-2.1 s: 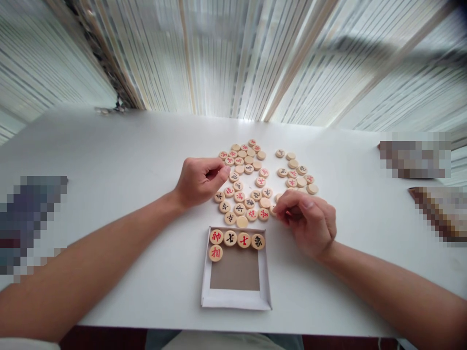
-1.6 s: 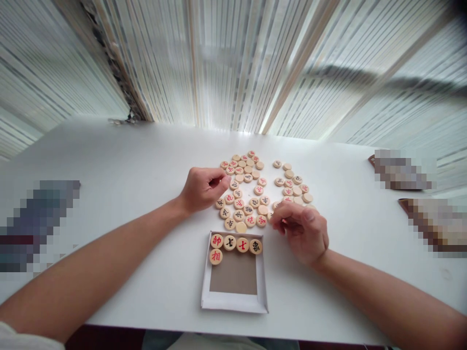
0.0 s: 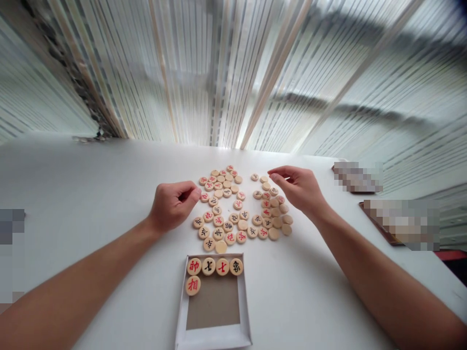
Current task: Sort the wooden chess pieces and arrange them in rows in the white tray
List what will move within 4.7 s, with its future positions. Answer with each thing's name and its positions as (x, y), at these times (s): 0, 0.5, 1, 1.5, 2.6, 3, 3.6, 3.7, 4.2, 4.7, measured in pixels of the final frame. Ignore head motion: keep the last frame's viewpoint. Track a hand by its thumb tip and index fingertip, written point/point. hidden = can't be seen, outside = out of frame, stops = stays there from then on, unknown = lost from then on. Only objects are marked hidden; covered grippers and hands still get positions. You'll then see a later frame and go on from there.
round wooden chess piece with black horse character: (255, 177) (256, 178) (262, 181) (231, 225) (232, 242) (232, 239) (237, 245) (239, 248) (233, 246) (237, 251)
left hand: (200, 191)/(197, 203) (208, 199)/(205, 205) (203, 199)/(202, 208) (232, 229)/(227, 228) (230, 242)/(238, 238) (232, 245)/(239, 227) (228, 248)/(244, 236) (230, 254)/(248, 238) (232, 254)/(242, 238) (231, 260)/(247, 243)
right hand: (271, 176)/(267, 176) (260, 182)/(249, 178) (260, 184)/(260, 183) (234, 223)/(231, 218) (232, 245)/(231, 234) (234, 241)/(228, 225) (229, 264)/(231, 241) (228, 266)/(235, 247) (235, 255)/(228, 240) (226, 270)/(231, 255)

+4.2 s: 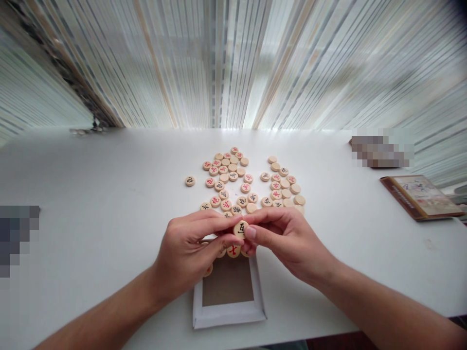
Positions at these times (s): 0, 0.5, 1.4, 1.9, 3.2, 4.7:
round wooden chess piece with black horse character: (242, 229) (247, 235) (243, 232) (242, 227) (242, 230) (246, 242)
left hand: (241, 238)/(251, 221) (241, 243)/(257, 226) (233, 235)/(246, 231) (238, 235)/(243, 221) (244, 247)/(249, 220) (248, 253)/(253, 231)
right hand: (244, 239)/(236, 224) (236, 254)/(240, 239) (251, 234)/(236, 226) (246, 227)/(236, 212) (243, 230)/(244, 236) (242, 253)/(251, 246)

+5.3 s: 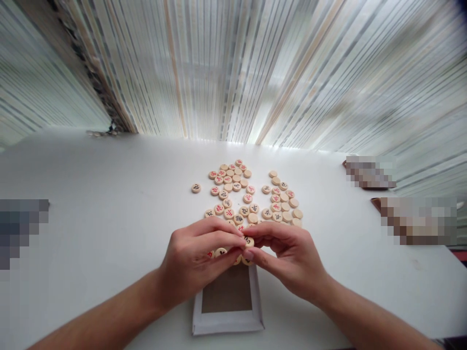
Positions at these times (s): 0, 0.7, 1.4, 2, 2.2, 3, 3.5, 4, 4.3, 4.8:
round wooden chess piece with black horse character: (248, 243) (235, 271) (228, 279) (223, 286) (225, 286) (225, 284) (223, 281) (222, 276) stops
left hand: (240, 246)/(246, 248) (222, 214)/(228, 213) (225, 219)/(230, 216) (225, 217)/(231, 216) (225, 218)/(231, 217) (226, 219)/(231, 217) (225, 219)/(232, 217) (226, 221)/(232, 219) (226, 220)/(232, 219) (222, 209)/(226, 208)
right hand: (244, 256)/(241, 236) (237, 280)/(230, 269) (219, 319)/(211, 310) (233, 297)/(224, 303) (238, 303)/(225, 306) (221, 295)/(232, 297) (227, 289)/(226, 289) (227, 282)/(224, 283) (226, 281)/(225, 286) (234, 274)/(230, 273)

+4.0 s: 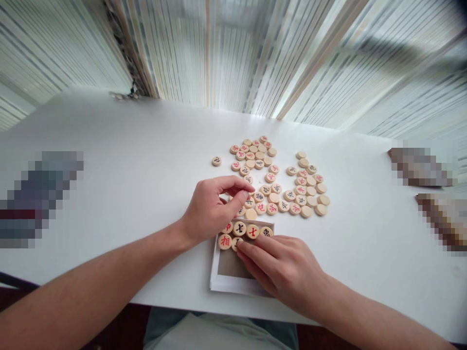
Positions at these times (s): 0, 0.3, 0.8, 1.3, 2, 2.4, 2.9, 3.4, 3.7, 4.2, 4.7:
round wooden chess piece with black horse character: (290, 171) (290, 171) (290, 171) (290, 171) (290, 167) (282, 160) (254, 178) (252, 179) (256, 174) (298, 150) (258, 189)
left hand: (248, 194)/(254, 193) (248, 193)/(254, 193) (244, 181)/(249, 181) (240, 125)/(248, 122) (230, 142)/(239, 137) (245, 163)/(247, 161) (251, 181)/(250, 177) (252, 184)/(252, 180) (256, 169)/(256, 179) (361, 76)/(298, 133) (262, 193)/(257, 188)
right hand: (244, 251)/(240, 252) (244, 250)/(241, 254) (253, 244)/(248, 244) (262, 223)/(258, 229) (289, 171)/(281, 165) (273, 158)/(273, 157) (255, 182)/(251, 174) (254, 179)/(250, 175) (259, 173)/(256, 170) (307, 143)/(303, 141) (264, 186)/(261, 179)

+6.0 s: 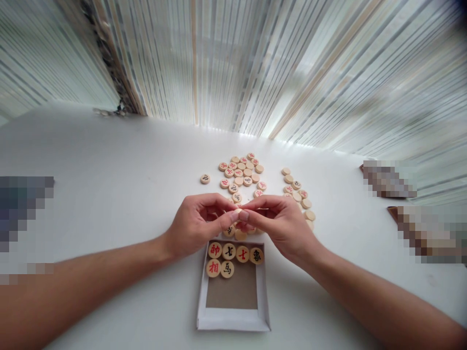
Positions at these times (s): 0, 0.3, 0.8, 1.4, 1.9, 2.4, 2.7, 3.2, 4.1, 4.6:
left hand: (246, 218)/(241, 217) (241, 217)/(241, 214) (244, 214)/(243, 214) (242, 212)/(245, 200) (242, 221)/(250, 208) (240, 222)/(246, 205) (239, 221)/(243, 205) (238, 225)/(246, 213) (234, 218)/(238, 210) (237, 217)/(241, 206)
right hand: (238, 219)/(240, 214) (239, 213)/(241, 211) (240, 214)/(243, 217) (245, 208)/(236, 198) (238, 223)/(239, 211) (243, 209)/(238, 213) (239, 229)/(238, 208) (237, 230)/(240, 222) (242, 217)/(233, 210) (241, 223)/(237, 204)

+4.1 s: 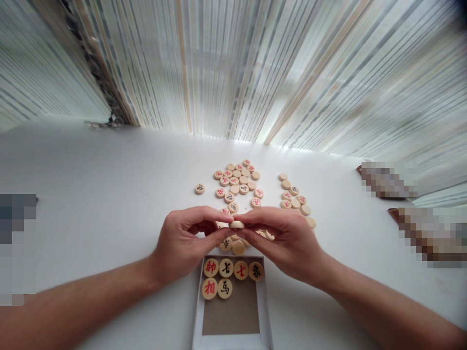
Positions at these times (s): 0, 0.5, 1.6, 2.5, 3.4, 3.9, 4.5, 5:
round wooden chess piece with black horse character: (236, 225) (238, 225) (238, 228) (238, 231) (240, 235) (250, 264) (230, 304) hidden
left hand: (231, 232)/(233, 223) (233, 230)/(237, 219) (239, 240)/(244, 222) (238, 243)/(243, 224) (234, 238)/(242, 234) (225, 250)/(239, 247) (204, 252)/(221, 257) (206, 251)/(220, 258)
right hand: (238, 231)/(229, 223) (237, 239)/(232, 217) (235, 235)/(235, 239) (237, 239)/(240, 237) (238, 262)/(233, 233) (247, 278)/(238, 251) (231, 315)/(228, 305) (230, 307)/(224, 300)

